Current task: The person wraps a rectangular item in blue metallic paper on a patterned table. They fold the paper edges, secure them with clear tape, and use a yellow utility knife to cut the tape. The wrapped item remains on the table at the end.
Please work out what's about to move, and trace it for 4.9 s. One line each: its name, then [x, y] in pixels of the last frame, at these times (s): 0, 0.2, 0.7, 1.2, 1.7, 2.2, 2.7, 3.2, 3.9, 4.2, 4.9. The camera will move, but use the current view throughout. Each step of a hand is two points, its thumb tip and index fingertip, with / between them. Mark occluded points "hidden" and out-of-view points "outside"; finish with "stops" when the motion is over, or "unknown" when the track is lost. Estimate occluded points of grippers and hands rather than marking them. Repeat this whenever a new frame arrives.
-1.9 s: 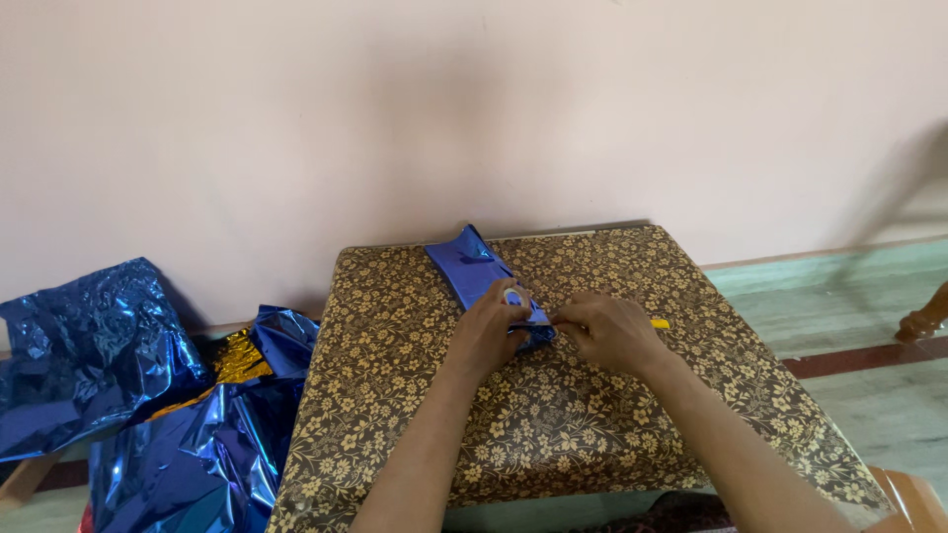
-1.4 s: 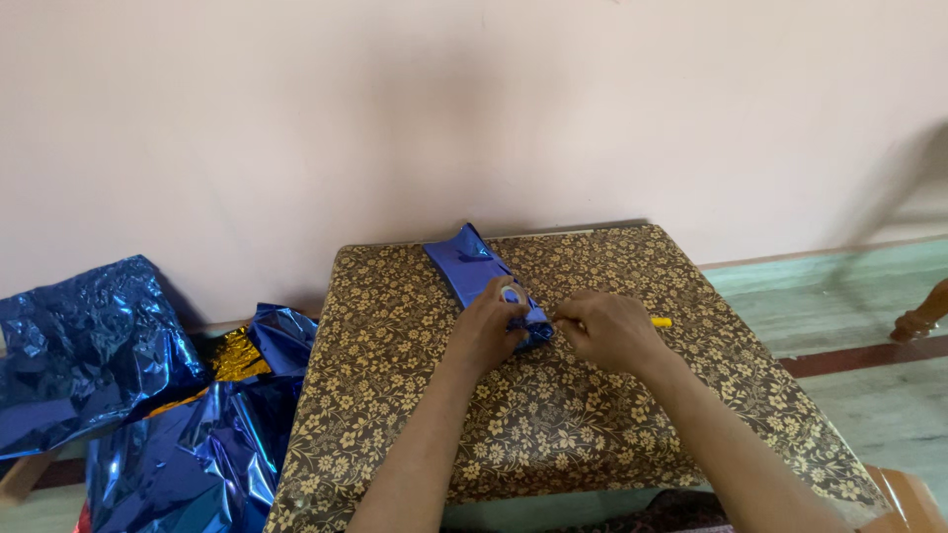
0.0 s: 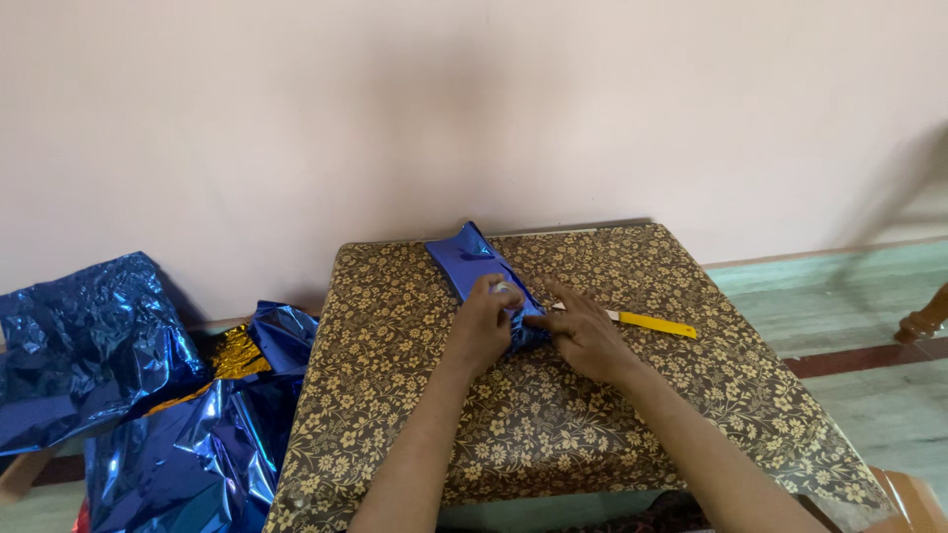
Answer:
roll of clear tape: [502, 290] [503, 298] [525, 292] [540, 314] [557, 320] [574, 321] [627, 350] [620, 361] [627, 347] [639, 345] [680, 340]
left hand: [505, 312]/[519, 300] [503, 302]/[514, 297] [513, 295]/[519, 288] [533, 304]/[536, 294] [529, 304]/[530, 302] [546, 313]/[548, 312] [613, 341]/[605, 334] [619, 341]/[614, 337] [597, 327]/[599, 325] [599, 335]/[602, 333] [635, 336]/[633, 342]
right hand: [563, 332]/[530, 320] [551, 319]/[533, 298] [539, 299]/[534, 279] [548, 306]/[538, 292] [560, 308]/[549, 301] [582, 313]/[573, 311] [632, 343]/[628, 346] [636, 339]/[624, 336] [643, 362]/[640, 352] [653, 356]/[650, 343] [693, 343]/[680, 327]

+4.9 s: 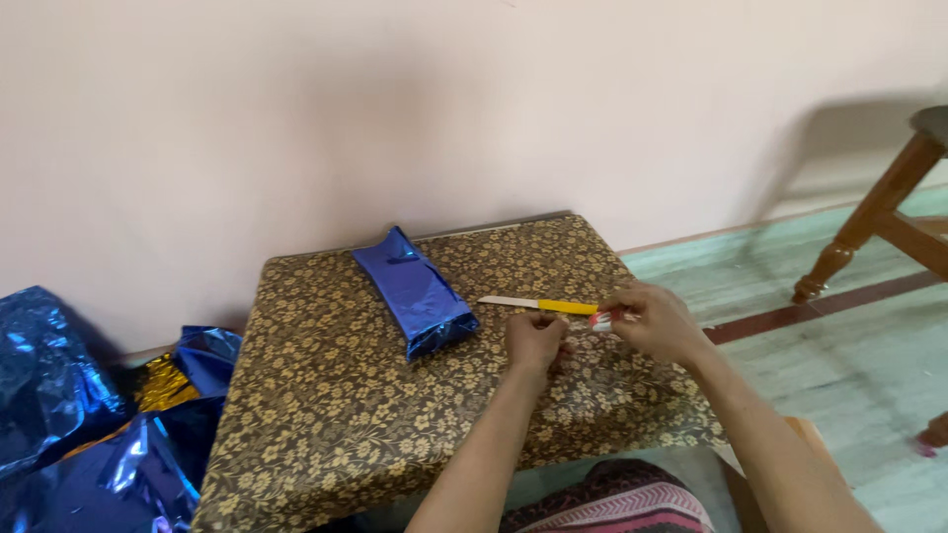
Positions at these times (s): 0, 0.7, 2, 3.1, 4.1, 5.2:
box wrapped in blue metallic paper: [415, 292] [415, 292] [418, 299] [413, 316] stops
roll of clear tape: [601, 321] [623, 322] stops
left hand: [564, 322]/[563, 328] [577, 332]/[577, 329] [441, 356]/[400, 295] [385, 317]/[383, 305] [396, 348]/[394, 350] [390, 376]/[401, 364]
right hand: [615, 323]/[603, 309] [617, 329]/[611, 316] [464, 324]/[449, 294] [449, 323]/[447, 314] [463, 350]/[455, 350] [475, 356]/[459, 353]

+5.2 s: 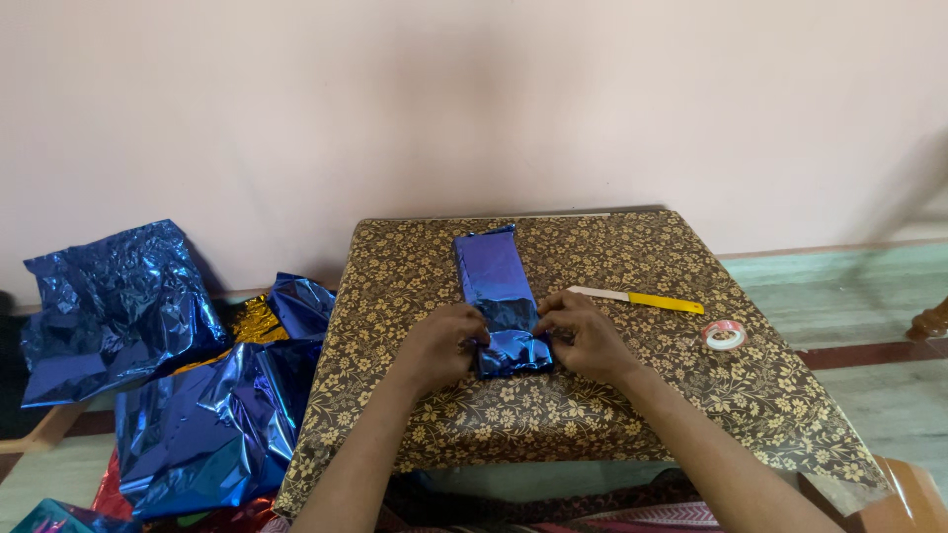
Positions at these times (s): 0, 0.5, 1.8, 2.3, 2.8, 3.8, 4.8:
left hand: [471, 351]/[484, 341] [474, 372]/[479, 353] [485, 326]/[468, 334] [486, 330]/[461, 326] [487, 352]/[475, 330] [478, 311]/[471, 315] [479, 301]/[476, 302]
right hand: [553, 343]/[538, 338] [541, 355]/[538, 341] [541, 322]/[548, 313] [547, 323]/[547, 316] [553, 347]/[543, 323] [550, 314]/[550, 307] [539, 304]/[543, 297]

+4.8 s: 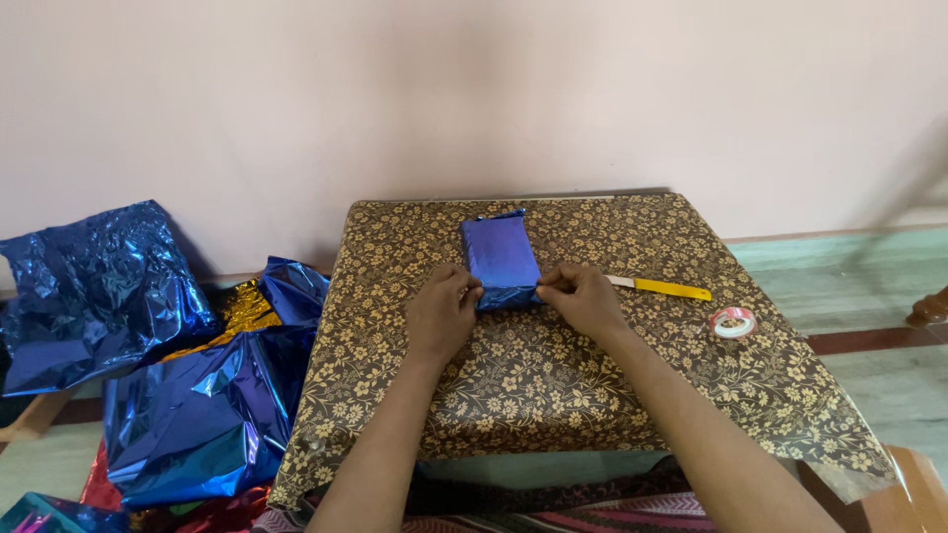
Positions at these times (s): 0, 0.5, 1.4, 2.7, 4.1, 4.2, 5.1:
roll of clear tape: [732, 321] [732, 321] [724, 321] [535, 270] [534, 265] [534, 264] [533, 256]
left hand: [478, 289]/[476, 290] [512, 297]/[509, 284] [510, 286]/[498, 286] [493, 292]/[508, 290] [539, 294]/[506, 293] [538, 296]/[505, 292] [517, 285]/[521, 271]
right hand: [540, 293]/[543, 286] [543, 294]/[545, 293] [686, 305]/[704, 300] [528, 291]/[530, 257] [535, 295]/[532, 260] [538, 293]/[532, 259] [526, 281]/[529, 245]

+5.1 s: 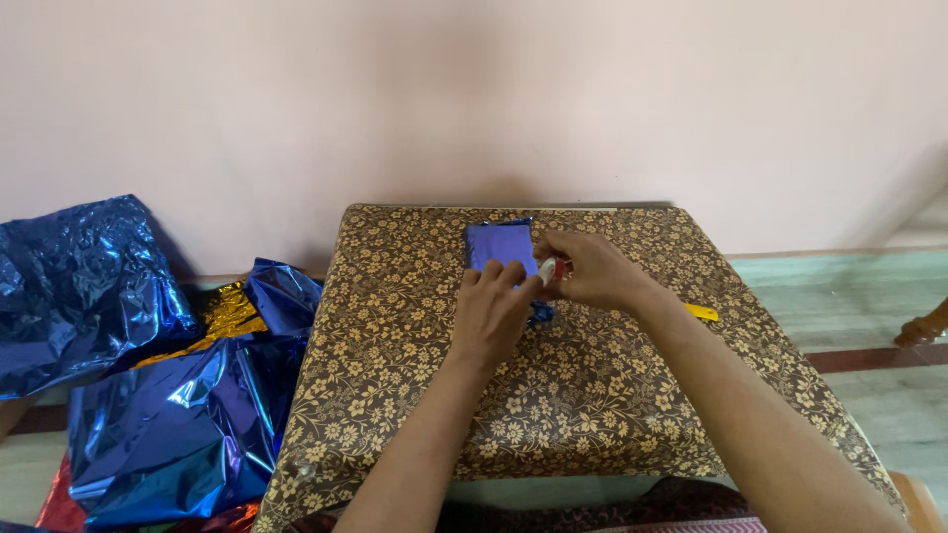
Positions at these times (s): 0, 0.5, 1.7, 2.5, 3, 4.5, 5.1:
roll of clear tape: [552, 271] [545, 270] [537, 270] [534, 262] [528, 250] stops
yellow-handled knife: [696, 311] [696, 311] [696, 311] [696, 311] [696, 311] [629, 273] [623, 264]
left hand: [527, 297]/[532, 283] [529, 296]/[536, 294] [545, 292]/[538, 244] [544, 279]/[531, 243] [540, 269]/[527, 229] [532, 268]/[524, 227] [525, 266]/[525, 228]
right hand: [537, 295]/[540, 256] [543, 284]/[545, 265] [548, 270]/[540, 246] [547, 312]/[541, 291] [549, 311]/[541, 294] [579, 287]/[584, 282] [565, 283]/[569, 278]

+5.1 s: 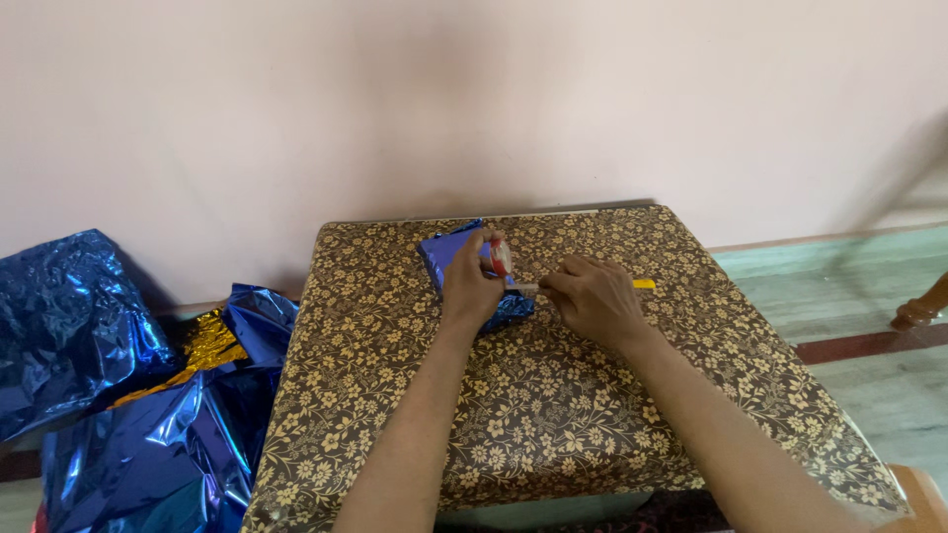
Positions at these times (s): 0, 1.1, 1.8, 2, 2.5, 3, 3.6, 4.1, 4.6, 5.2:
roll of clear tape: [498, 258] [497, 257] [499, 260] [499, 262] [498, 264] [498, 262] [493, 264] [490, 261] [473, 253] [463, 265]
yellow-handled knife: [581, 286] [592, 289] [583, 293] [583, 295] [582, 297] [582, 296] [578, 294] [602, 293] [603, 303] [603, 304]
left hand: [502, 277]/[498, 237] [506, 275]/[494, 236] [502, 275]/[498, 239] [503, 277]/[499, 241] [505, 272]/[500, 242] [503, 272]/[497, 241] [505, 273]/[492, 244] [502, 274]/[487, 241] [486, 268]/[466, 231] [464, 274]/[446, 248]
right hand: [543, 292]/[548, 287] [572, 291]/[575, 288] [558, 288]/[549, 290] [556, 289]/[547, 292] [554, 292]/[549, 293] [541, 301]/[546, 297] [535, 297]/[539, 295] [566, 283]/[571, 279] [554, 285]/[549, 271] [484, 296]/[490, 292]

